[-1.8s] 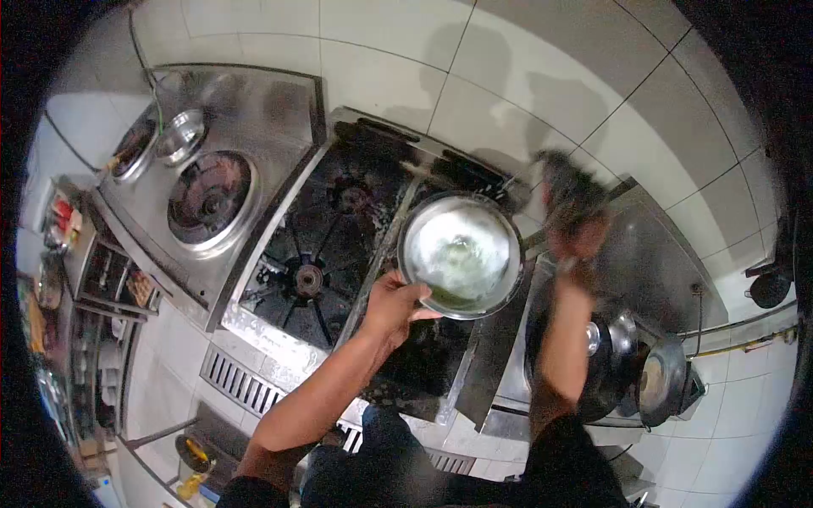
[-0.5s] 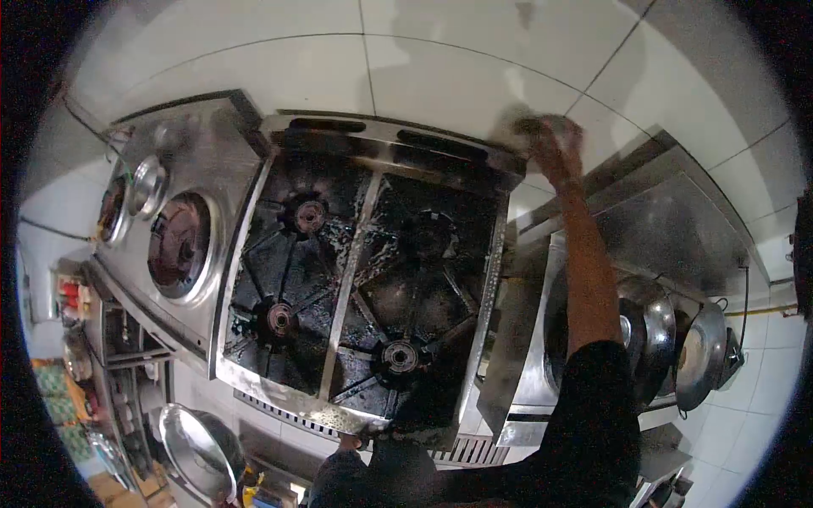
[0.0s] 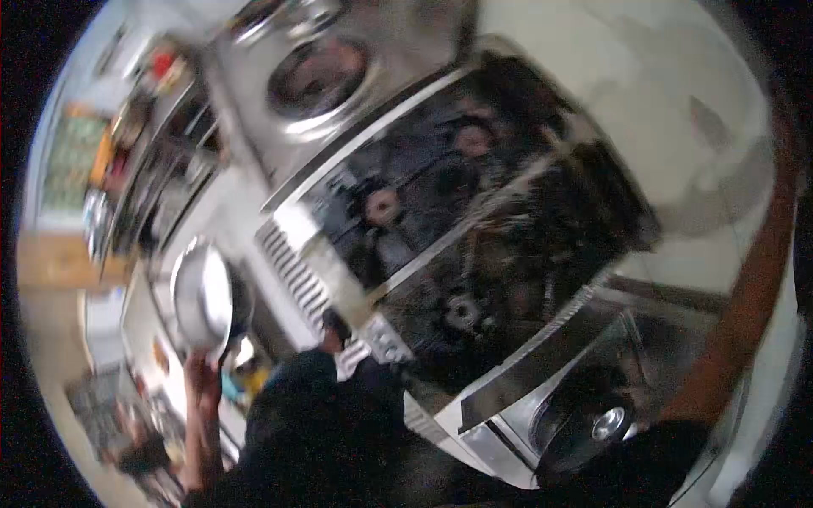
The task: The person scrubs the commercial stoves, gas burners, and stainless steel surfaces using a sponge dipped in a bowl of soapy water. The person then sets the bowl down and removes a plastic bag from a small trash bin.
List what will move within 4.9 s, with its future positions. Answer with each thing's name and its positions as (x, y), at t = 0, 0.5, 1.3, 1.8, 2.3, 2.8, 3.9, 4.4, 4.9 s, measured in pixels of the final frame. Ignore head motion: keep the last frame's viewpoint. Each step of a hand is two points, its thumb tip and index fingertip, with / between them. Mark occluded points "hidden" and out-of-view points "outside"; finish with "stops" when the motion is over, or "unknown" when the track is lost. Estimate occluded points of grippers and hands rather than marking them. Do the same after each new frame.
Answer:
stainless steel mixing bowl: (210, 301) (186, 285) (162, 268) (167, 235) (170, 241) (166, 244) (169, 217) (170, 226) (195, 288)
green scrubbing sponge: hidden hidden outside outside outside outside outside (668, 250) (368, 485)

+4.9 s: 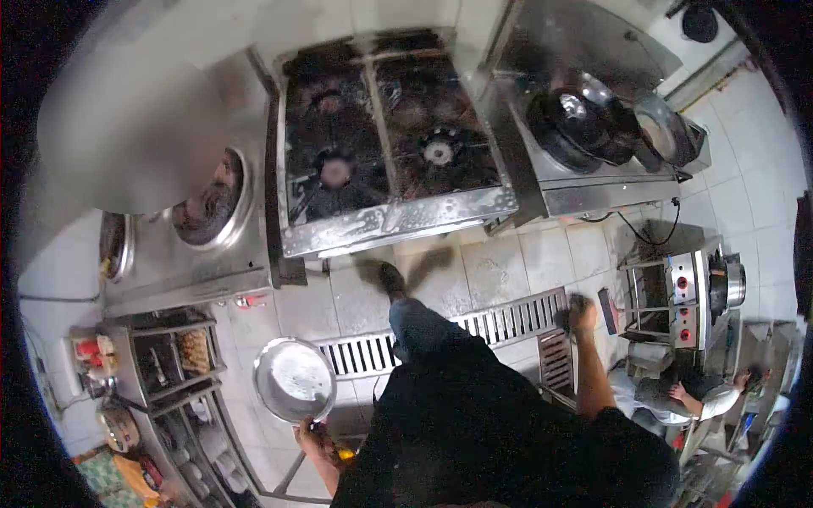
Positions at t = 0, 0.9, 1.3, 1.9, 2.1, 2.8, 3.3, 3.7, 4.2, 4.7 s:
stainless steel mixing bowl: (295, 381) (583, 280) (633, 263) (640, 224) (639, 211) (634, 201) (628, 259) (622, 323) (621, 342) (628, 312)
green scrubbing sponge: (578, 305) (575, 281) (609, 268) (627, 235) (633, 217) (617, 159) (610, 155) stops
left hand: (305, 416)/(303, 413) (568, 313)/(562, 303) (624, 287)/(617, 280) (634, 238)/(629, 236) (636, 225)/(631, 223) (642, 219)/(636, 216) (645, 281)/(640, 280) (642, 337)/(632, 337) (640, 352)/(630, 352) (648, 325)/(635, 327)
right hand: (571, 304)/(576, 291) (596, 292)/(592, 269) (626, 280)/(621, 262) (645, 240)/(644, 221) (648, 221)/(648, 207) (631, 159)/(630, 157) (622, 217)/(620, 217) (625, 205)/(620, 204) (630, 210)/(627, 209) (612, 162)/(613, 150)

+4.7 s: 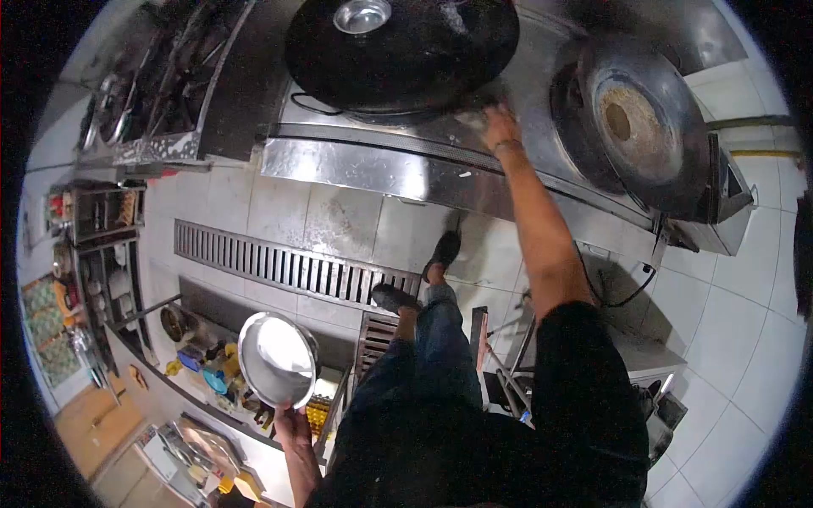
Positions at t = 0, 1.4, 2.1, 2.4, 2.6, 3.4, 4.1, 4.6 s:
stainless steel mixing bowl: (278, 361) (293, 354) (299, 321) (301, 300) (298, 301) (307, 296) (314, 319) (408, 278)
green scrubbing sponge: (483, 114) (309, 141) (593, 198) (507, 107) (551, 36) (524, 83) (484, 127) (637, 220)
left hand: (288, 402)/(282, 387) (303, 399)/(301, 384) (301, 376)/(300, 361) (310, 357)/(311, 348) (306, 360)/(308, 347) (313, 359)/(318, 349) (317, 382)/(323, 384) (399, 331)/(401, 323)
right hand: (478, 125)/(496, 105) (313, 160)/(308, 142) (587, 199)/(603, 200) (495, 100)/(503, 85) (522, 42)/(533, 32) (496, 86)/(517, 72) (470, 136)/(473, 120) (633, 212)/(638, 205)

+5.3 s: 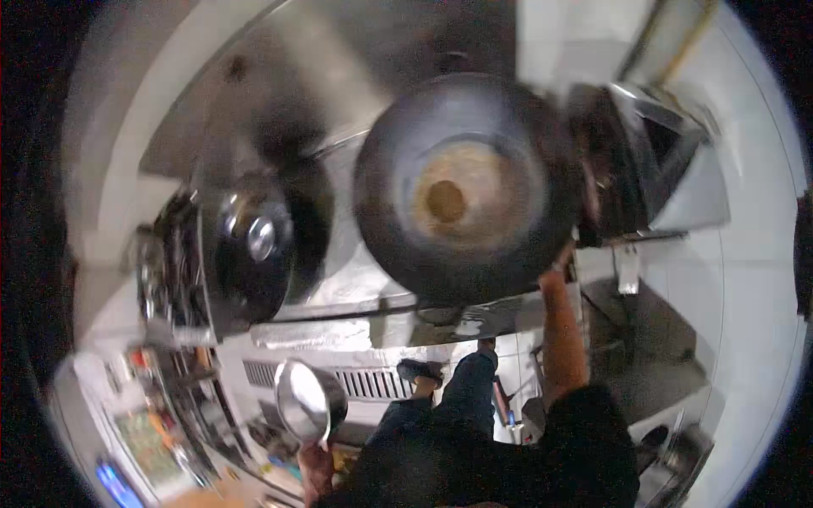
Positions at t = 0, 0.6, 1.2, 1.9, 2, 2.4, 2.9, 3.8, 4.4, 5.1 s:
stainless steel mixing bowl: (309, 401) (293, 401) (290, 364) (308, 340) (306, 342) (307, 368) (291, 375) (289, 393) (292, 399) (294, 412)
green scrubbing sponge: (420, 310) (337, 325) (301, 362) (228, 50) (244, 35) outside (486, 30) (455, 66) (356, 85) (302, 118)
left hand: (304, 442)/(310, 438) (295, 427)/(296, 423) (291, 389)/(291, 387) (299, 373)/(300, 366) (296, 375)/(298, 369) (299, 407)/(303, 401) (285, 411)/(293, 407) (283, 423)/(289, 429) (290, 435)/(297, 428) (298, 442)/(302, 434)
right hand: (539, 252)/(547, 237) (340, 334)/(340, 316) (310, 367)/(299, 354) (240, 55)/(228, 40) (256, 40)/(242, 27) outside (485, 30)/(499, 29) (447, 36)/(469, 31) (346, 58)/(362, 44) (304, 130)/(291, 128)

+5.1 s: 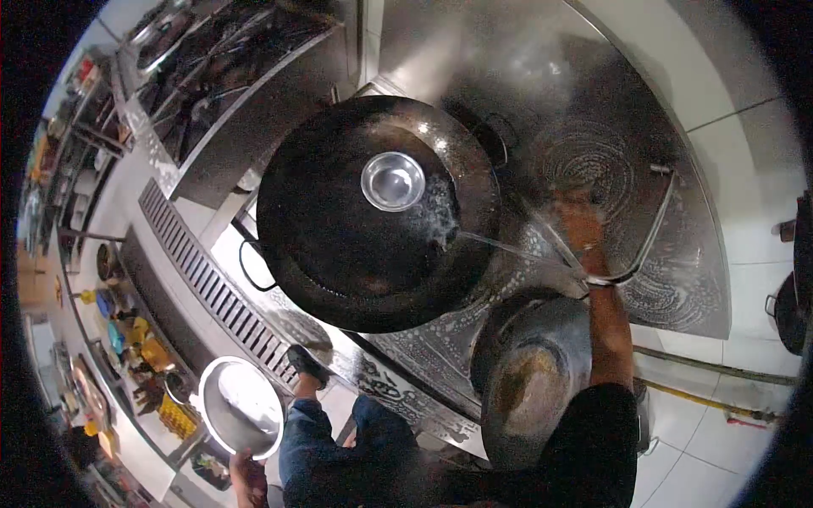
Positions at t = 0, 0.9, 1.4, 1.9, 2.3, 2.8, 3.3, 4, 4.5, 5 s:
stainless steel mixing bowl: (241, 408) (237, 399) (219, 398) (199, 341) (185, 311) (181, 340) (185, 351) (187, 355) (180, 357) (188, 378)
green scrubbing sponge: (570, 199) (555, 93) (691, 153) (633, 49) (614, 35) (421, 1) (395, 15) (557, 129) (476, 73) (367, 121)
left hand: (239, 453)/(244, 442) (232, 444)/(238, 435) (222, 439)/(222, 430) (195, 381)/(195, 371) (174, 349)/(175, 341) (174, 371)/(174, 365) (180, 382)/(179, 377) (182, 388)/(185, 383) (176, 387)/(178, 380) (188, 408)/(191, 405)
right hand: (556, 204)/(551, 182) (567, 124)/(563, 97) (690, 156)/(713, 145) (639, 54)/(616, 33) (587, 28)/(624, 22) (434, 21)/(429, 0) (390, 30)/(371, 24) (550, 155)/(545, 127) (472, 87)/(448, 70) (333, 130)/(349, 123)

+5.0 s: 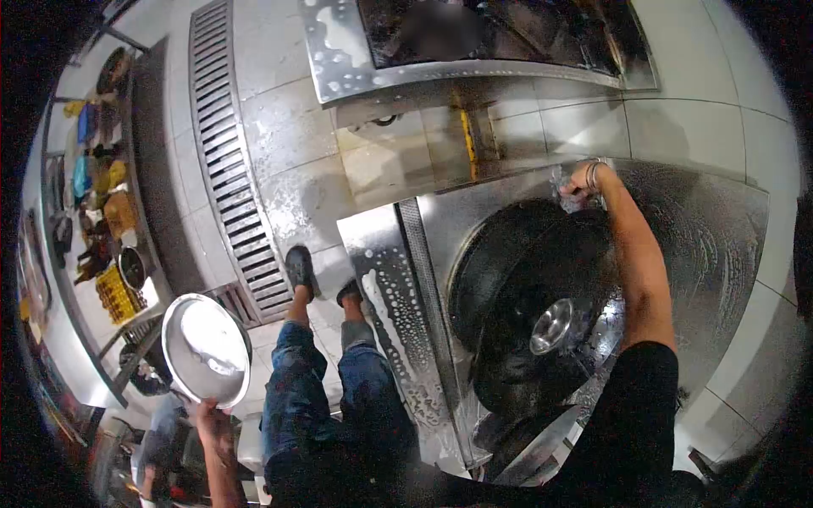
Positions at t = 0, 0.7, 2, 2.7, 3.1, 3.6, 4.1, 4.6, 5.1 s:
stainless steel mixing bowl: (206, 351) (183, 345) (140, 341) (143, 402) (146, 408) (150, 417) (144, 408) (166, 442) (157, 437)
green scrubbing sponge: (570, 194) (550, 188) (442, 192) (445, 326) (444, 323) (464, 386) (457, 360) (451, 381) (434, 425)
left hand: (208, 401)/(208, 391) (189, 393)/(187, 387) (149, 397)/(148, 382) (161, 436)/(157, 430) (160, 445)/(156, 428) (161, 453)/(156, 437) (154, 440)/(154, 432) (181, 473)/(177, 460) (175, 469)/(169, 455)
right hand: (559, 194)/(564, 189) (531, 193)/(546, 193) (422, 220)/(436, 206) (453, 379)/(455, 374) (438, 363)/(454, 351) (460, 412)/(471, 403) (440, 405)/(459, 394) (437, 416)/(455, 410) (430, 435)/(440, 430)

